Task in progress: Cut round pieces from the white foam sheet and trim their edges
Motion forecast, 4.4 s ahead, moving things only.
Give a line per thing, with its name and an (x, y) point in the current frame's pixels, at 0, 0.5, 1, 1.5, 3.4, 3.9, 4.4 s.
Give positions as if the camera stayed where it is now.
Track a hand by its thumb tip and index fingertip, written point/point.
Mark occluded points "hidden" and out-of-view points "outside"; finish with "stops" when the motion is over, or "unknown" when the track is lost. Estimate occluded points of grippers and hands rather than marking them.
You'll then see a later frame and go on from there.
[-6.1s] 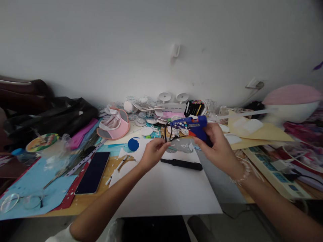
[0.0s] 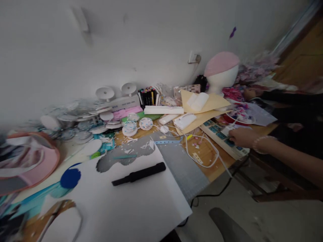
blue hot glue gun: hidden outside outside outside (245, 165) (208, 149) (220, 135)

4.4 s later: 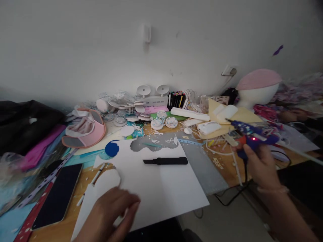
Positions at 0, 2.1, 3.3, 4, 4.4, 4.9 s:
blue hot glue gun: (252, 138) (228, 159) stops
white cable with yellow tag: (221, 149) (140, 98) (183, 55) (115, 107) (46, 72) (49, 92)
round white floral-patterned piece: (157, 124) (119, 118) (145, 137) stops
round white floral-patterned piece: (172, 122) (150, 125) (148, 131) stops
left hand: (136, 207)/(141, 204) (132, 89)/(133, 86) (140, 137)/(137, 137) (124, 127)/(127, 132) (51, 81)/(54, 83) unknown
right hand: (242, 145)/(243, 144) (224, 184)/(222, 180) (158, 56)/(157, 71) (105, 107)/(113, 114) (156, 140)/(156, 137) (177, 180)/(171, 168)

